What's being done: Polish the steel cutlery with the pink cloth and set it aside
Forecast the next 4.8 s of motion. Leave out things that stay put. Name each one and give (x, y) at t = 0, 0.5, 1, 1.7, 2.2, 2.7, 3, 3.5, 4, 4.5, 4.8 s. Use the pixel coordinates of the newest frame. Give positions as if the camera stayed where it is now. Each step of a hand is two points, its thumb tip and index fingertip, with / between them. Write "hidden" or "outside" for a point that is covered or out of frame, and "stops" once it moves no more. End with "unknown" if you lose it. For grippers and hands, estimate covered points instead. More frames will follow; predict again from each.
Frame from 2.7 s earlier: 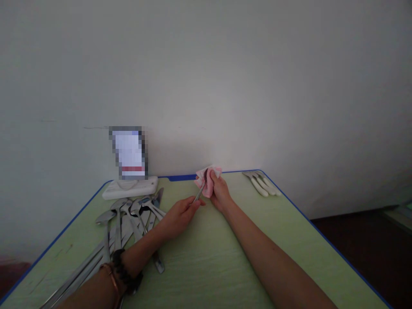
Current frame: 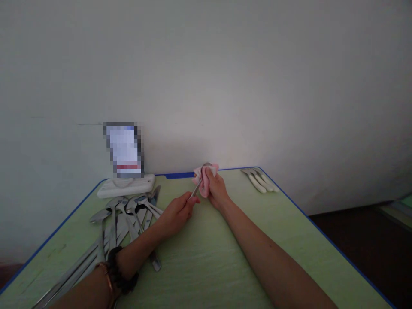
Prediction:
round steel soup spoon: (196, 189) (197, 189) (195, 187) (191, 181) (192, 180) (198, 186) (201, 189) (199, 186) stops
left hand: (196, 197)/(200, 202) (196, 198)/(198, 206) (194, 196)/(197, 203) (190, 191)/(193, 197) (190, 189)/(189, 200) (194, 194)/(189, 210) (196, 197)/(190, 210) (195, 194)/(190, 208) stops
right hand: (206, 168)/(202, 171) (208, 167)/(204, 170) (201, 173)/(200, 174) (205, 171)/(201, 174) (208, 172)/(210, 166) (219, 168)/(215, 168) (225, 163)/(207, 164) (213, 181)/(206, 169) (213, 172)/(211, 167) (223, 167)/(211, 165) (217, 167)/(212, 164)

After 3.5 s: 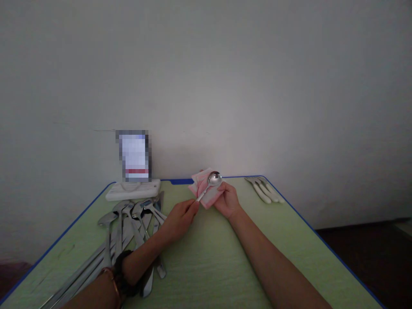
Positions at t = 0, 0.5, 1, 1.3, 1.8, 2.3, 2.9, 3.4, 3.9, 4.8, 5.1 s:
pink and white striped cloth: (207, 188) (209, 186) (210, 184) (209, 181) (208, 181) (209, 183) (205, 185) (204, 186) (206, 187) (202, 204) (205, 205)
round steel soup spoon: (203, 193) (201, 191) (203, 194) (202, 192) (202, 192) (202, 192) (201, 194) (200, 192) (200, 193) (204, 189) (220, 188)
left hand: (200, 201)/(194, 215) (198, 200)/(193, 214) (199, 201)/(194, 215) (199, 201)/(194, 214) (199, 201)/(194, 214) (198, 201)/(197, 213) (198, 204)/(199, 214) (198, 202)/(199, 213) (197, 200)/(198, 212) (198, 197)/(202, 211) (201, 208)/(202, 219)
right hand: (218, 188)/(211, 176) (217, 179)/(215, 174) (227, 174)/(215, 172) (222, 175)/(216, 171) (218, 171)/(212, 171) (223, 172)/(212, 171) (208, 177)/(208, 174) (210, 175)/(207, 177) (211, 175)/(206, 178) (206, 178)/(204, 183) (226, 166)/(228, 174)

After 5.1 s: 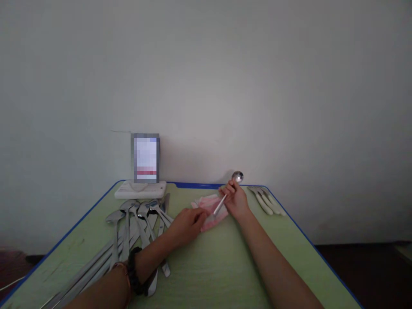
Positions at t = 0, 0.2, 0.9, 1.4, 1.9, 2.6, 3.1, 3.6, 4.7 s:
round steel soup spoon: (225, 196) (244, 189) (248, 205) (252, 202) (256, 203) stops
right hand: (233, 175)/(234, 183) (236, 175)/(237, 181) (244, 200)/(247, 196) (250, 198)/(252, 194) (252, 198)/(256, 195) (259, 192)/(263, 194) (260, 197)/(260, 194) (260, 201)/(259, 193) (257, 200)/(260, 197)

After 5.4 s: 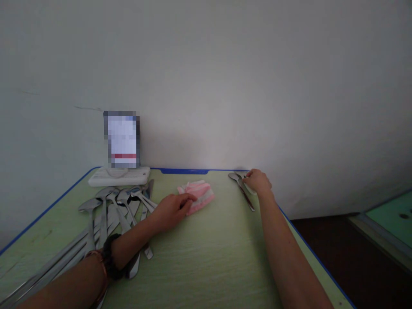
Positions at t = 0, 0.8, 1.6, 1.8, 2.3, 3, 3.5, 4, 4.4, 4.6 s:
pink and white striped cloth: (197, 197) (197, 197) (191, 194) (184, 196) stops
small steel spoon: hidden hidden hidden hidden (125, 220) (130, 220) (133, 214) (133, 212) (127, 221) (119, 224)
left hand: (191, 201)/(196, 202) (191, 202)/(196, 202) (166, 183)/(165, 188) (146, 183)/(139, 190) (128, 193)/(116, 197) (133, 199)/(127, 190) (127, 189)/(120, 190) (125, 200)/(125, 193) (126, 193)/(125, 189) (126, 192)/(126, 187)
right hand: (244, 180)/(246, 176) (238, 179)/(241, 178) (194, 177)/(196, 181) (185, 183)/(188, 186) stops

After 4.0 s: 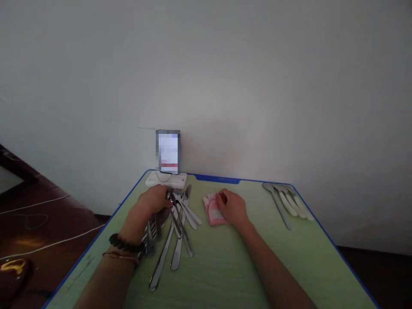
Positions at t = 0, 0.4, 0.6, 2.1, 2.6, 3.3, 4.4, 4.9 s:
pink and white striped cloth: (214, 209) (214, 209) (214, 209) (214, 209) (227, 211) (251, 192) (245, 195) (240, 197)
small steel spoon: (174, 214) (170, 221) (165, 222) (207, 226) (207, 225) (218, 204) (219, 199) (224, 205)
right hand: (218, 195)/(218, 198) (218, 195)/(219, 198) (218, 195)/(218, 198) (235, 203)/(234, 204) (224, 209)/(229, 197) (252, 194)/(250, 187) (246, 191)/(239, 188) (240, 192)/(234, 192)

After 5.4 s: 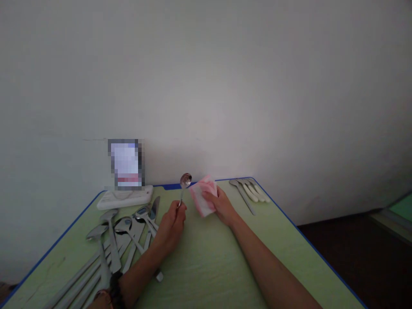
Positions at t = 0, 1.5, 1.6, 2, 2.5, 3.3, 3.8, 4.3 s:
pink and white striped cloth: (204, 197) (192, 193) (190, 194) (187, 195) (192, 194) (190, 192) (209, 191) (204, 190)
small steel spoon: (182, 197) (168, 197) (169, 197) (166, 196) (168, 196) (170, 197) (184, 200) (195, 206)
left hand: (185, 204)/(186, 211) (191, 205)/(179, 204) (194, 210)/(179, 204) (192, 208)/(174, 206) unknown
right hand: (204, 192)/(204, 187) (204, 193)/(208, 188) (204, 194)/(207, 187) (204, 192)/(201, 197) (203, 195)/(206, 196) (201, 206)/(197, 181) (212, 184)/(213, 186) (219, 182)/(210, 182)

